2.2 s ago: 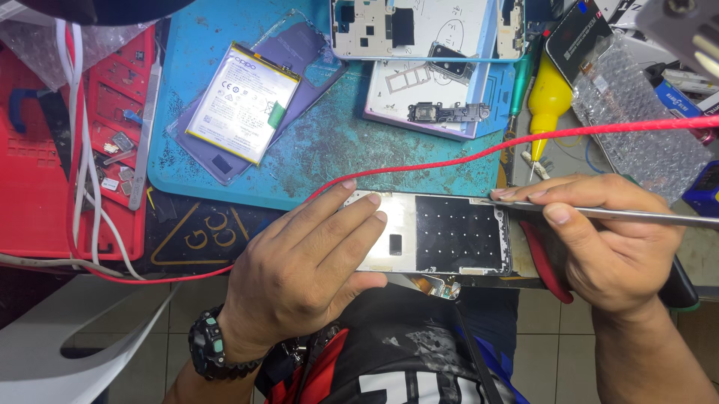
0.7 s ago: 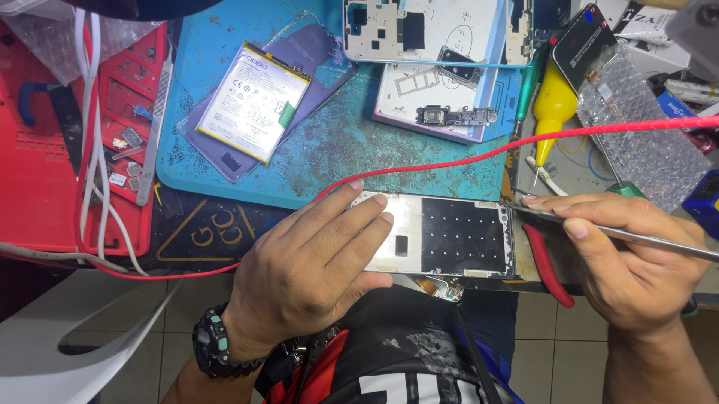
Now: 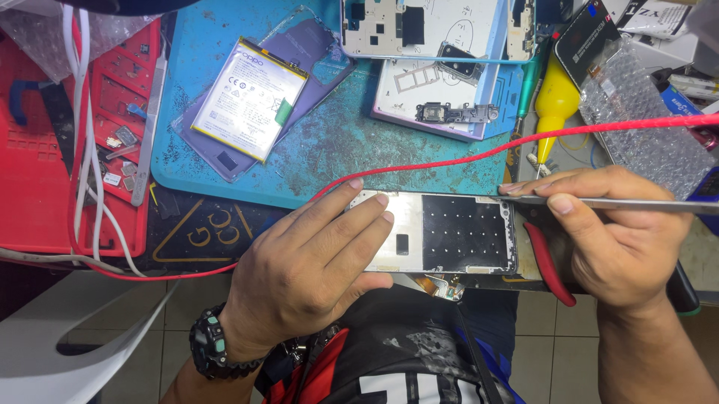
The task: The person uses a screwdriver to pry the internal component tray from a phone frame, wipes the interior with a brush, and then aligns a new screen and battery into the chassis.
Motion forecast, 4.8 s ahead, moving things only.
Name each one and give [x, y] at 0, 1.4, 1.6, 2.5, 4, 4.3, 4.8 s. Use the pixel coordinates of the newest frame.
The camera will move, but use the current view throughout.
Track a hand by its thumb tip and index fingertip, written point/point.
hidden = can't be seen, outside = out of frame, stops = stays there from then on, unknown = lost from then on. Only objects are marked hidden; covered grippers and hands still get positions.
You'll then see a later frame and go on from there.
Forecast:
long metal tweezers: [618, 204] [603, 146] [602, 161] [567, 155] [544, 347] [613, 318] [612, 312]
left hand: [391, 283]/[385, 216] [388, 282]/[386, 215] [389, 280]/[384, 213] [388, 282]/[386, 217] [410, 336]/[414, 327] [421, 367]/[424, 367] [400, 284]/[378, 176]
right hand: [561, 193]/[548, 195] [540, 159]/[520, 158] [541, 173]/[524, 174] [517, 170]/[500, 175] [490, 348]/[473, 317] [576, 305]/[563, 290] [567, 269]/[571, 253]

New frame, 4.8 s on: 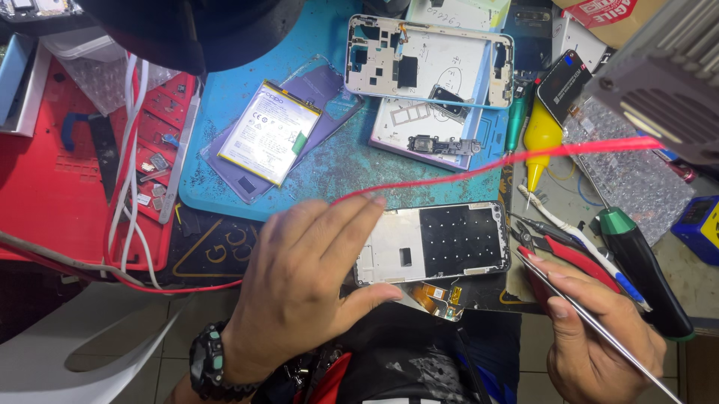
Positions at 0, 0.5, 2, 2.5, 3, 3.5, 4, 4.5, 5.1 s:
silver and black phone frame: [428, 244] [426, 259] [430, 236] [433, 241] [430, 238] [431, 242] stops
long metal tweezers: [595, 327] [597, 336] [582, 328] [577, 331] [571, 323] [567, 325] [551, 333] [568, 325] [562, 330]
left hand: [398, 299]/[378, 199] [352, 265]/[374, 217] [385, 282]/[368, 206] [384, 281]/[368, 216] [385, 282]/[368, 221] [386, 284]/[369, 227] [384, 284]/[371, 231] [386, 287]/[370, 235] [387, 288]/[370, 239]
right hand: [552, 287]/[555, 272] [552, 298]/[552, 279] [548, 293]/[548, 282] [544, 294]/[543, 285] [537, 284]/[538, 273] [532, 283]/[534, 273] [512, 288]/[513, 275] [537, 287]/[538, 275] [526, 288]/[528, 276]

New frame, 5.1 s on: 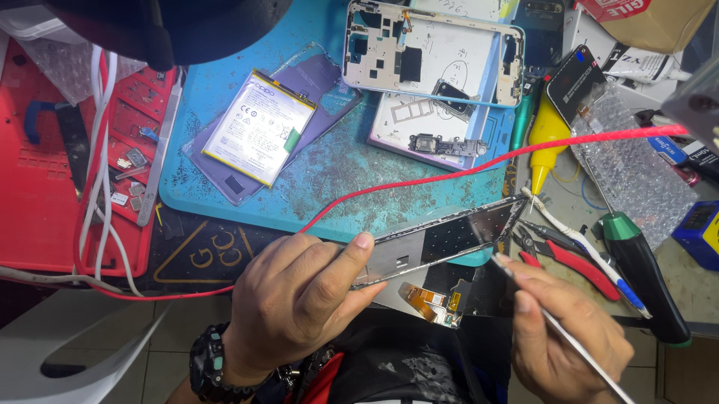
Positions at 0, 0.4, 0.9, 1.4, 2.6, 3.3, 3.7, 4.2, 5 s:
long metal tweezers: [562, 330] [543, 337] [539, 329] [553, 329] [557, 327] [529, 337] [529, 342] [469, 345] [484, 340]
right hand: [525, 286]/[527, 274] [515, 300]/[515, 288] [510, 291]/[514, 280] [522, 282]/[526, 271] [530, 283]/[532, 274] [498, 290]/[502, 279] [492, 291]/[492, 280] [445, 311]/[449, 295] [460, 304]/[459, 288]

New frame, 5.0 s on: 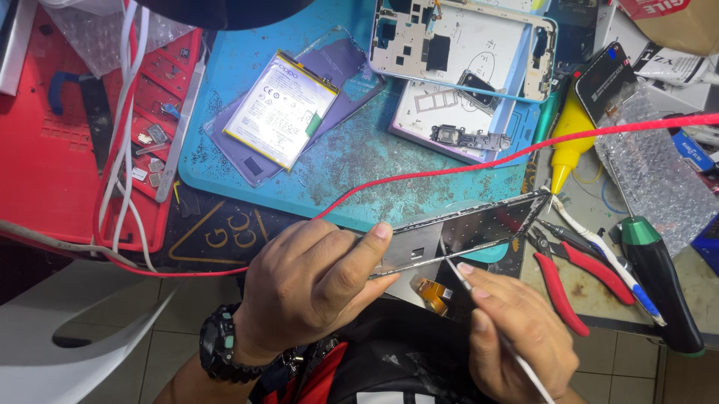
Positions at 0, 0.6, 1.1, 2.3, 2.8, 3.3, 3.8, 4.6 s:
silver and black phone frame: [446, 238] [446, 237] [447, 237] [445, 231] [447, 231] [448, 233] [448, 225] [456, 225]
long metal tweezers: [504, 339] [505, 338] [520, 340] [529, 330] [524, 329] [526, 330] [516, 343] [526, 335]
left hand: [395, 278]/[385, 230] [395, 276]/[387, 229] [396, 277]/[385, 224] [396, 277]/[377, 205] [397, 275]/[382, 208] [396, 274]/[383, 209] [396, 274]/[382, 188] [393, 296]/[382, 293]
right hand: [480, 301]/[481, 285] [482, 300]/[484, 284] [496, 312]/[495, 294] [492, 293]/[492, 277] [490, 295]/[491, 281] [491, 295]/[490, 282] [491, 327]/[488, 303] [498, 322]/[488, 308]

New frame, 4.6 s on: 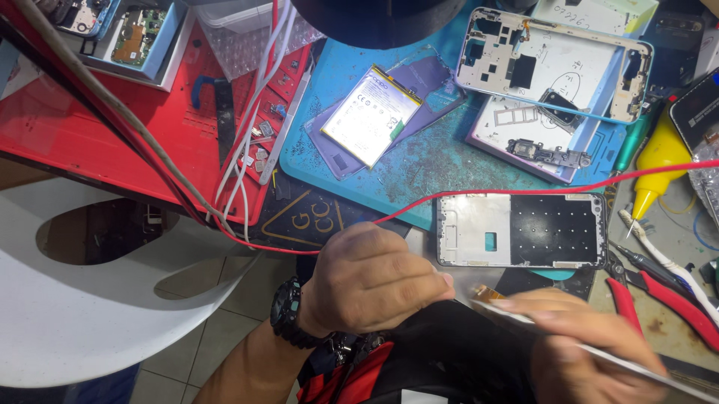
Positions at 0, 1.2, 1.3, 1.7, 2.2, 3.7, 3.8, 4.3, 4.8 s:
silver and black phone frame: [519, 230] [519, 227] [525, 233] [529, 240] stops
long metal tweezers: [584, 349] [557, 330] [549, 339] [535, 335] [541, 329] [555, 330] [549, 331] stops
left hand: [450, 291]/[441, 284] [454, 274]/[450, 191] [454, 273]/[460, 195] [456, 259]/[472, 210] [452, 256]/[471, 221] [453, 264]/[457, 207] [453, 265]/[456, 208] [451, 261]/[458, 208] [453, 263]/[461, 213]
right hand: [555, 333]/[545, 318] [500, 280]/[504, 261] [481, 300]/[482, 283] [484, 306]/[486, 284] [498, 300]/[501, 283] [513, 296]/[507, 286] [504, 297]/[498, 284] [497, 295]/[492, 279] [497, 296]/[488, 279]

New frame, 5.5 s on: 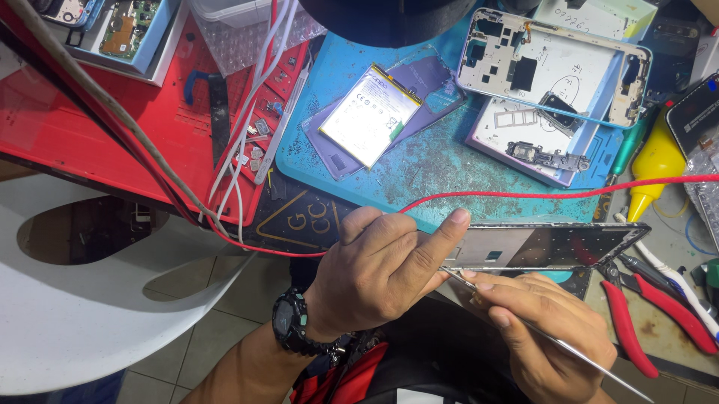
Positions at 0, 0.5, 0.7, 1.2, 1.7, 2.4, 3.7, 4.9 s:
long metal tweezers: [545, 333] [540, 333] [543, 335] [619, 354] [700, 360] [628, 359] [511, 348] [707, 240]
left hand: [451, 266]/[463, 214] [446, 263]/[460, 209] [446, 266]/[458, 212] [449, 267]/[463, 212] [445, 274]/[457, 214] [452, 282]/[458, 224] [459, 277]/[454, 231] [460, 280]/[452, 207]
right hand: [490, 302]/[486, 281] [485, 299]/[480, 282] [491, 299]/[488, 288] [570, 305]/[563, 293] [650, 307]/[641, 294] [607, 309]/[614, 295] [488, 332]/[487, 313] [685, 297]/[702, 282]

